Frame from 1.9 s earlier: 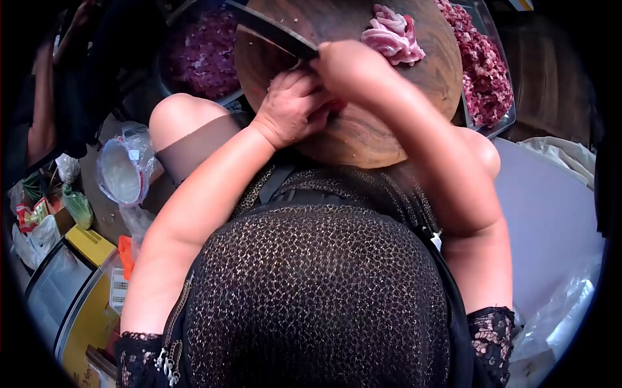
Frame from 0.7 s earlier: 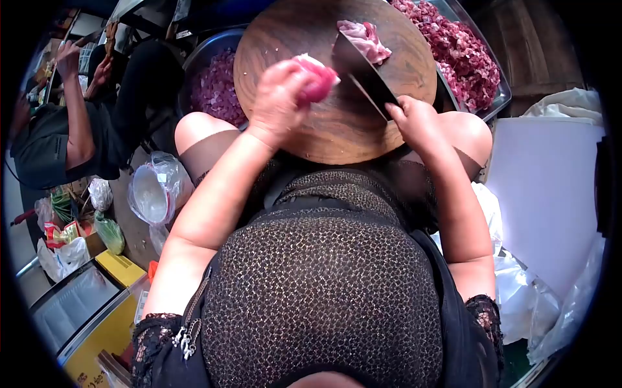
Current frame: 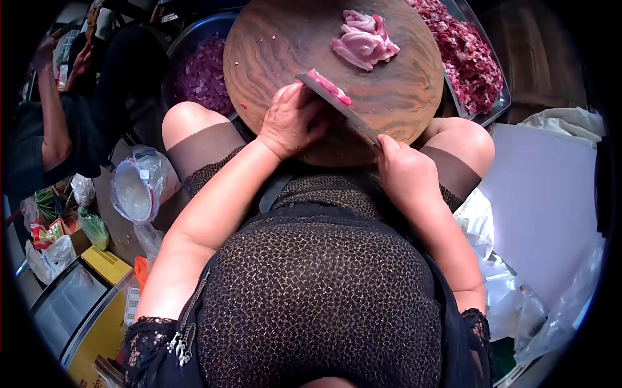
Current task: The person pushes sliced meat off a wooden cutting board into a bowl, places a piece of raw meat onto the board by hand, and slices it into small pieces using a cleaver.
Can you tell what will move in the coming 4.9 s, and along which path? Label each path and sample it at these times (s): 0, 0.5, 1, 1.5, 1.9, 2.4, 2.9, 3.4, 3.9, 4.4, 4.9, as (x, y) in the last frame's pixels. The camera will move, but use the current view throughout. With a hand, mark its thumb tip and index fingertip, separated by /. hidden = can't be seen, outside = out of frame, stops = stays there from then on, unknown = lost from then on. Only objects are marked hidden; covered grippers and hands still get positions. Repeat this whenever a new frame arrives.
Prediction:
cleaver with dark blade: (338, 110) (273, 68) (345, 98) (324, 30) (334, 112) (281, 75) (330, 71) (303, 38) (328, 113) (270, 63) (333, 113)
chunk of raw meat: (323, 94) (307, 75) (318, 96) (319, 98) (316, 97) (308, 90) (313, 100) (310, 103) (303, 103) (316, 116) (306, 109)
left hand: (327, 122)/(333, 100) (326, 119)/(334, 101) (323, 120)/(333, 104) (320, 128)/(329, 108) (316, 119)/(324, 99) (316, 120)/(323, 100) (313, 120)/(316, 103) (312, 127)/(320, 112) (310, 125)/(318, 112) (309, 129)/(314, 112) (307, 130)/(312, 116)
right hand: (381, 150)/(386, 146) (323, 90)/(325, 86) (385, 138)/(397, 143) (353, 69)/(361, 67) (386, 152)/(389, 153) (339, 104)/(339, 102) (372, 112)/(381, 115) (339, 71)/(345, 68) (378, 146)/(381, 143) (320, 98)/(322, 96) (373, 151)/(383, 148)

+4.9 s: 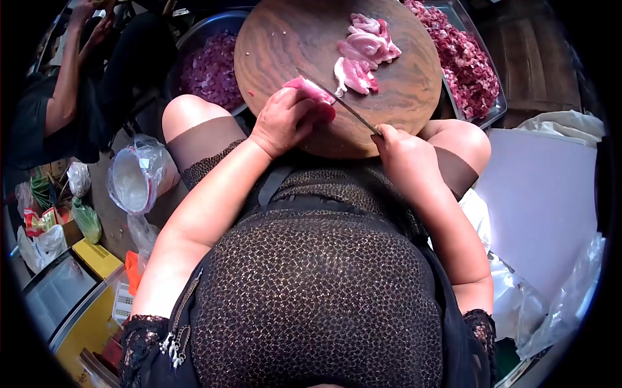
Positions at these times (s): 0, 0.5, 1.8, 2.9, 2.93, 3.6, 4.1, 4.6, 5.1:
cleaver with dark blade: (340, 103) (300, 44) (366, 89) (295, 78) (307, 84) (320, 106) (265, 75) (351, 76) (314, 101)
chunk of raw meat: (314, 100) (311, 98) (309, 100) (317, 101) (314, 102) (303, 99) (301, 91) (308, 102) (310, 104)
left hand: (313, 120)/(319, 106) (307, 122)/(311, 106) (302, 119)/(311, 99) (301, 116)/(311, 102) (300, 115)/(311, 101) (299, 116)/(303, 102) (301, 112)/(307, 99) (303, 118)/(305, 102) (298, 113)/(302, 102)
right hand: (377, 140)/(386, 138) (342, 82)/(349, 76) (392, 126)/(401, 124) (342, 101)/(348, 102) (353, 106)/(358, 107) (361, 131)/(364, 126) (324, 100)/(328, 100) (383, 117)/(390, 117) (367, 133)/(371, 135)

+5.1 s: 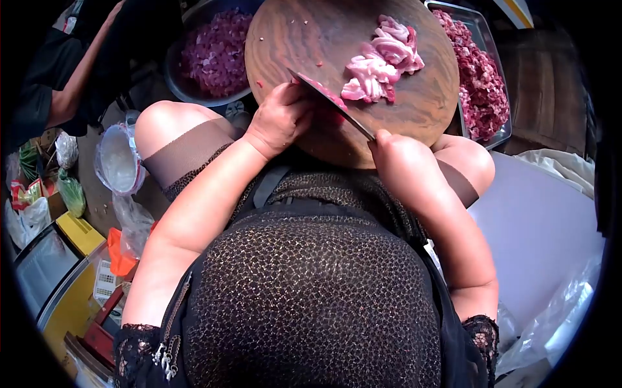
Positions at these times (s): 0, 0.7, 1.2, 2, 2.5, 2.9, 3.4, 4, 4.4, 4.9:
cleaver with dark blade: (330, 105) (379, 93) (331, 102) (375, 63) (380, 38) (338, 106) (416, 118) (349, 109) (366, 103) (332, 95)
chunk of raw meat: (325, 107) (321, 106) (314, 109) (310, 72) (281, 78) (231, 33) (341, 105) (347, 105) (340, 109) hidden
pile of raw meat slices: (393, 48) (393, 48) (393, 48) (399, 42) (404, 40) (381, 37) stops
thin ragged strip of meat: hidden hidden hidden (337, 48) (319, 46) (318, 51) stops
left hand: (310, 114)/(317, 103) (308, 116)/(317, 99) (307, 111)/(320, 108) (297, 79)/(294, 74) (282, 79)/(285, 73) (239, 40)/(242, 30) (339, 99)/(327, 78) (341, 119)/(352, 109) (328, 113)/(333, 104) (334, 130)/(342, 123)
right hand: (382, 150)/(385, 152) (401, 143)/(407, 144) (370, 142)/(379, 144) (416, 92)/(422, 90) (401, 86)/(402, 88) (376, 142)/(384, 143) (426, 167)/(425, 171) (385, 145)/(389, 151) (401, 151)/(405, 155) (377, 136)/(378, 137)

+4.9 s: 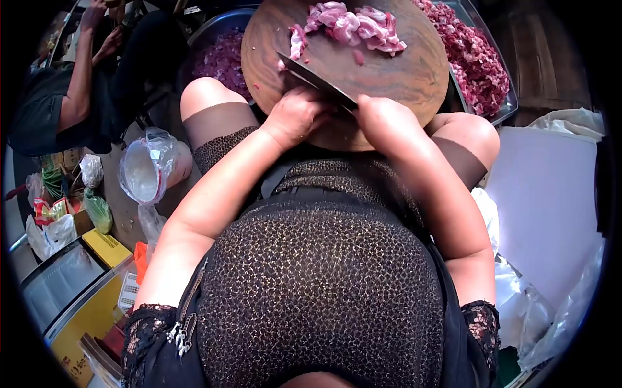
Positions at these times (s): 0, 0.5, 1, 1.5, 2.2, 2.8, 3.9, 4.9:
cleaver with dark blade: (316, 82) (374, 95) (386, 86) (353, 84) (335, 48) (301, 49) (311, 111) (440, 64)
thin ragged strip of meat: (295, 44) (299, 36) (326, 49) (328, 79) (312, 88) (322, 92) (310, 100) hidden
left hand: (326, 116)/(332, 109) (305, 50)/(297, 39) (315, 52)/(325, 46) (321, 92)/(325, 83) (315, 91)/(310, 67) (312, 92)/(317, 83) (299, 112)/(294, 104) (387, 48)/(400, 44)
right hand: (363, 113)/(366, 115) (399, 136)/(401, 141) (403, 116)/(403, 125) (387, 125)/(390, 120) (362, 86)/(367, 81) (334, 82)/(344, 84) (350, 140)/(359, 141) (445, 97)/(440, 108)

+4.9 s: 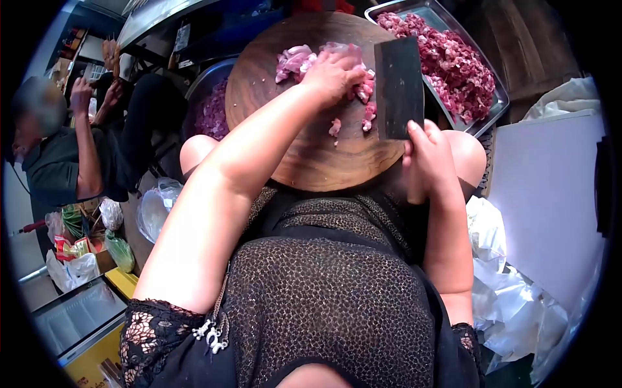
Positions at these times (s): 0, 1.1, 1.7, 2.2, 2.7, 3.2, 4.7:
cleaver with dark blade: (399, 88) (363, 108) stops
marbled pink meat slice: hidden hidden hidden (304, 95) (308, 82) (294, 132) (296, 137)
left hand: (353, 82)/(365, 74) (312, 148)/(297, 140) (308, 60)/(300, 56) (281, 78)/(282, 71) (308, 85)/(306, 82) (281, 142)/(266, 134) (296, 75)/(286, 73)
right hand: (409, 122)/(408, 134) (382, 135)/(382, 138) (378, 136)/(381, 141) (380, 133)/(382, 137) stops

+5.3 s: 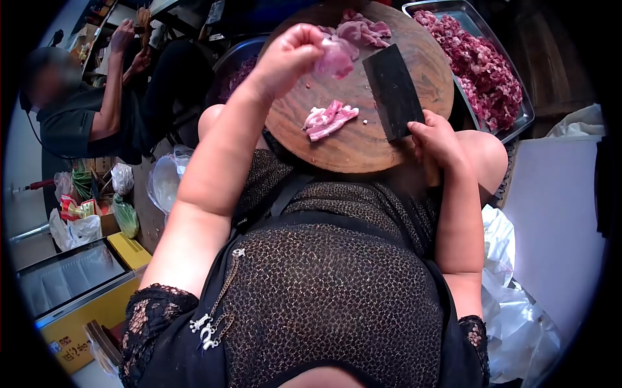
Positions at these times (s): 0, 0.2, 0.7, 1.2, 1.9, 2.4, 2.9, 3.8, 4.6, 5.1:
cleaver with dark blade: (393, 92) (394, 93) (393, 93) (351, 110) (333, 107) (371, 92) (335, 119) (333, 126) (343, 119) (284, 91)
meat strip with white fat edge: (333, 123) (333, 123) (334, 123) (333, 112) (331, 108) (329, 116) (324, 115) (317, 120) (317, 123) (310, 127)
wide pink meat slice: (334, 56) (322, 106) (332, 109) hidden hidden hidden hidden hidden hidden hidden
left hand: (318, 53)/(322, 42) (315, 103)/(312, 95) (331, 105)/(333, 99) (336, 122)/(329, 110) (337, 116)/(337, 105) (334, 123)/(333, 110) (335, 125)/(330, 114) (326, 129)/(327, 119) (316, 137)/(316, 122) (321, 135)/(322, 124)
right hand: (409, 123)/(411, 127) (410, 124)/(412, 128) (409, 123)/(412, 128) (383, 150)/(384, 140) (374, 135)/(376, 134) (399, 132)/(408, 136) (382, 150)/(382, 151) (378, 159)/(382, 162) (375, 157)/(385, 160) (324, 118)/(329, 118)

